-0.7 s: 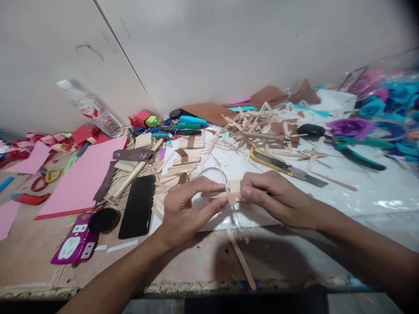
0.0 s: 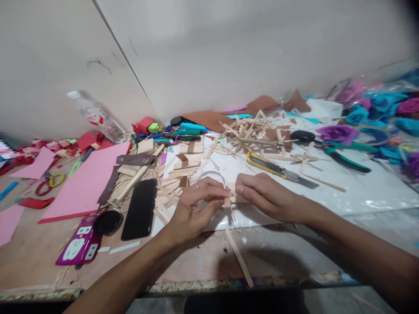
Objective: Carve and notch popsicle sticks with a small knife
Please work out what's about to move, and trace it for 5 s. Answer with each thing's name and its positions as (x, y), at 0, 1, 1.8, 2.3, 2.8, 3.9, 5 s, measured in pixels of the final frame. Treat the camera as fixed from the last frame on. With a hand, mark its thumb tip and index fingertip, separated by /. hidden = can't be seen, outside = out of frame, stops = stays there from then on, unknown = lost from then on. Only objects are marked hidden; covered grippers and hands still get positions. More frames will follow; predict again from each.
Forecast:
short wooden popsicle stick: (228, 200) (213, 205) (213, 205) (213, 205) (213, 205) hidden hidden
left hand: (223, 201)/(234, 197) (213, 185)/(214, 183) (197, 172)/(191, 158) (197, 170)/(187, 154) (200, 175)/(192, 155) (209, 189)/(211, 167) (140, 204)/(116, 190)
right hand: (235, 190)/(245, 200) (234, 177)/(235, 182) (257, 157)/(247, 160) (242, 162)/(242, 154) (243, 161)/(242, 163) (251, 154)/(240, 148) (242, 163)/(242, 152)

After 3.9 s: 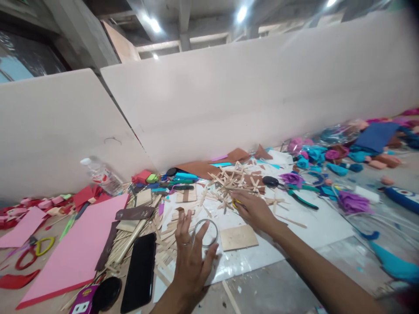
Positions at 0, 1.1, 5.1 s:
left hand: (208, 242)/(209, 224) (149, 266)/(128, 255) (336, 185)/(307, 141)
right hand: (238, 203)/(229, 198) (233, 210)/(231, 200) (188, 168)/(201, 133)

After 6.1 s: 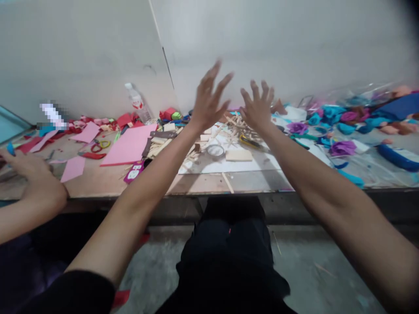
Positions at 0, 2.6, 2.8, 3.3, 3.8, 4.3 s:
left hand: (231, 102)/(236, 76) (232, 162)/(236, 144) (229, 154)/(229, 144) (218, 133)/(217, 133) (212, 131)/(215, 130) (221, 144)/(223, 146)
right hand: (239, 108)/(240, 90) (235, 135)/(235, 135) (235, 135)/(234, 137) (238, 134)/(235, 136) (240, 133)/(237, 135) (241, 126)/(237, 127)

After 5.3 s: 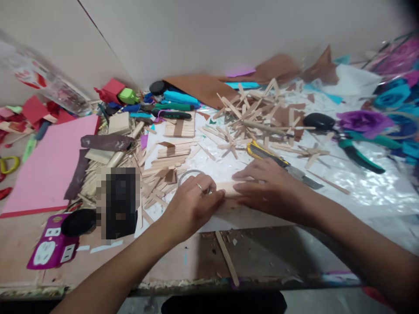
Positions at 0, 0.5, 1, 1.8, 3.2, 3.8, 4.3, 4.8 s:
short wooden popsicle stick: (228, 188) (233, 187) (233, 186) (240, 200) (249, 205) (252, 208) (255, 211) hidden
yellow and black utility knife: (280, 162) (280, 162) (280, 162) (280, 162) (280, 162) (293, 171) (232, 182) (215, 195)
small wooden-handled carving knife: (276, 146) hidden hidden hidden (273, 151) (392, 113) (292, 160) (244, 180)
left hand: (221, 199)/(222, 197) (221, 199)/(226, 191) (226, 205)/(224, 192) (227, 205)/(230, 198) (241, 217)/(242, 197) (277, 174)/(273, 172) (244, 165)/(228, 165) (224, 178)/(223, 185)
right hand: (239, 199)/(239, 194) (246, 185)/(249, 189) (248, 190)/(251, 194) (275, 166)/(278, 173) (274, 152)/(278, 158) (375, 99)/(379, 103) (316, 154)/(289, 129) (245, 188)/(234, 181)

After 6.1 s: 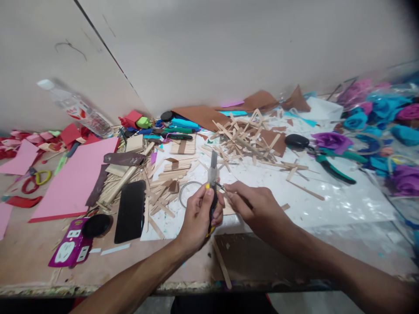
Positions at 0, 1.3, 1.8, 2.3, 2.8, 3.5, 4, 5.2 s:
yellow and black utility knife: (211, 194) (206, 192) (206, 191) (206, 196) (212, 193) (220, 198) (225, 202) (225, 204)
small wooden-handled carving knife: (230, 195) (228, 194) (227, 191) (234, 185) (246, 182) (252, 182) stops
left hand: (214, 188)/(222, 202) (208, 187)/(217, 190) (210, 185)/(219, 196) (208, 184)/(222, 203) (214, 190)/(225, 202) (223, 214)/(224, 209) (228, 216)/(229, 208) (230, 216)/(237, 216)
right hand: (231, 196)/(225, 200) (229, 200)/(222, 201) (228, 196)/(222, 197) (237, 193)/(230, 183) (237, 184)/(235, 177) (225, 202)/(225, 198) (230, 201)/(235, 213) (231, 205)/(241, 215)

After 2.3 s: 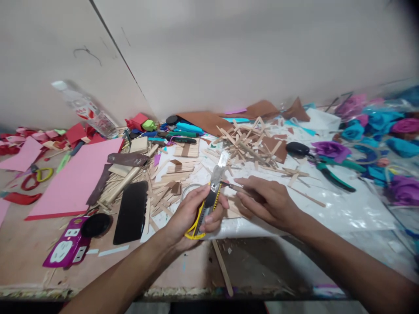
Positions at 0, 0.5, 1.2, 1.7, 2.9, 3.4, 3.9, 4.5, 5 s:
yellow and black utility knife: (209, 197) (216, 196) (224, 200) (228, 204) (228, 207) (239, 215) (181, 187) (204, 199) (190, 185)
small wooden-handled carving knife: (238, 188) (249, 185) (255, 185) stops
left hand: (212, 186)/(227, 204) (218, 191)/(229, 204) (227, 216)/(228, 210) (232, 218)/(233, 210) (234, 217)/(241, 218) (245, 219)/(248, 234) (181, 175)/(190, 184) (205, 187)/(216, 185) (194, 188)/(195, 182)
right hand: (241, 196)/(234, 186) (241, 187)/(239, 180) (229, 204)/(229, 200) (234, 203)/(239, 215) (235, 207)/(245, 217) (249, 213)/(256, 223) unknown

